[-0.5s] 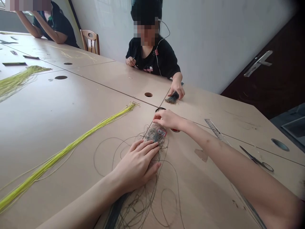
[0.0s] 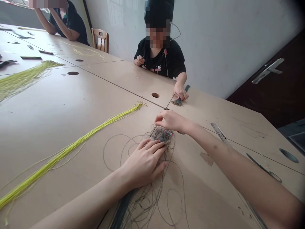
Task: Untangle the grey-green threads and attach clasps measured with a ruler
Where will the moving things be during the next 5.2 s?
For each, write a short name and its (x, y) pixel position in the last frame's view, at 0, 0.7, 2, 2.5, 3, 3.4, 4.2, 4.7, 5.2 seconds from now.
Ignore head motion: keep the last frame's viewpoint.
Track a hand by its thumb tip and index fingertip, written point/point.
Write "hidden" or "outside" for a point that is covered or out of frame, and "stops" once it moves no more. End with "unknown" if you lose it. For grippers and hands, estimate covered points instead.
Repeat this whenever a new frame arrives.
tangled grey-green thread bundle: (155, 148) (155, 149) (152, 152) (153, 154) (155, 151) (152, 157) (151, 162) (155, 157) (158, 149)
left hand: (166, 163)/(168, 150) (166, 163)/(168, 149) (165, 159)/(164, 147) (166, 160)/(163, 146) (165, 159)/(164, 146) (165, 161)/(166, 148) (165, 155)/(165, 151) (170, 174)/(170, 159) (169, 174)/(172, 160)

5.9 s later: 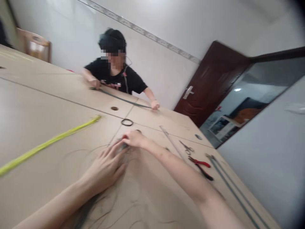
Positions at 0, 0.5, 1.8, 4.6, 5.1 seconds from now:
tangled grey-green thread bundle: (118, 153) (117, 156) (118, 158) stops
right hand: (122, 141)/(122, 142) (125, 135)/(124, 136) (118, 139)/(117, 140) unknown

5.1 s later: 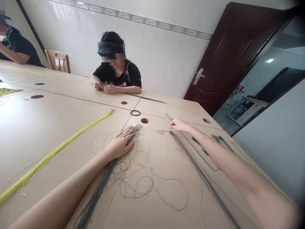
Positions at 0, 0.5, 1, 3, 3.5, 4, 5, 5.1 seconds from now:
right hand: (171, 128)/(170, 129) (143, 133)/(142, 135) (121, 168)/(122, 169) unknown

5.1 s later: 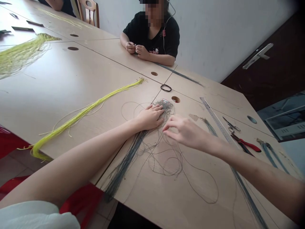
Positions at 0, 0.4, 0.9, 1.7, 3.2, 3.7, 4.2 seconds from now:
single grey-green thread: hidden (154, 148) (154, 148) (155, 147) hidden hidden (266, 187)
right hand: (166, 130)/(165, 131) (155, 142)/(156, 143) (156, 143)/(157, 144) (159, 141)/(159, 144) unknown

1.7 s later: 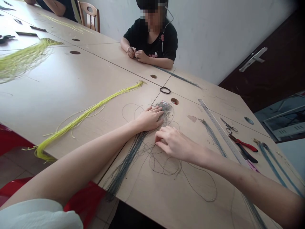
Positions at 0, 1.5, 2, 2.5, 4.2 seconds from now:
tangled grey-green thread bundle: (157, 118) (155, 116) (156, 115) (157, 115) (169, 120)
single grey-green thread: (155, 148) hidden hidden (261, 184) hidden
left hand: (164, 120)/(164, 112) (163, 118)/(163, 111) (163, 118)/(161, 110) (163, 117)/(161, 110) (188, 103)/(174, 101)

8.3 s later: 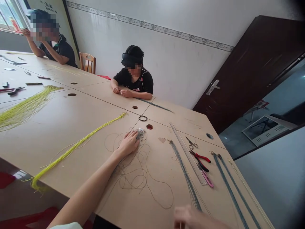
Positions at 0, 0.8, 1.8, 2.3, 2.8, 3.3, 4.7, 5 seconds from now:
left hand: (139, 139)/(141, 133) (144, 143)/(145, 138) (145, 142)/(143, 138) (145, 143)/(144, 135) (145, 143)/(144, 135) (145, 142)/(143, 135) (143, 141)/(144, 138) (143, 143)/(143, 139)
right hand: (172, 218)/outside (133, 128)/(133, 129) (130, 130)/(131, 133) (126, 123)/(126, 124) (128, 129)/(130, 131) (130, 128)/(131, 130) (134, 127)/(137, 128) (129, 128)/(129, 130)

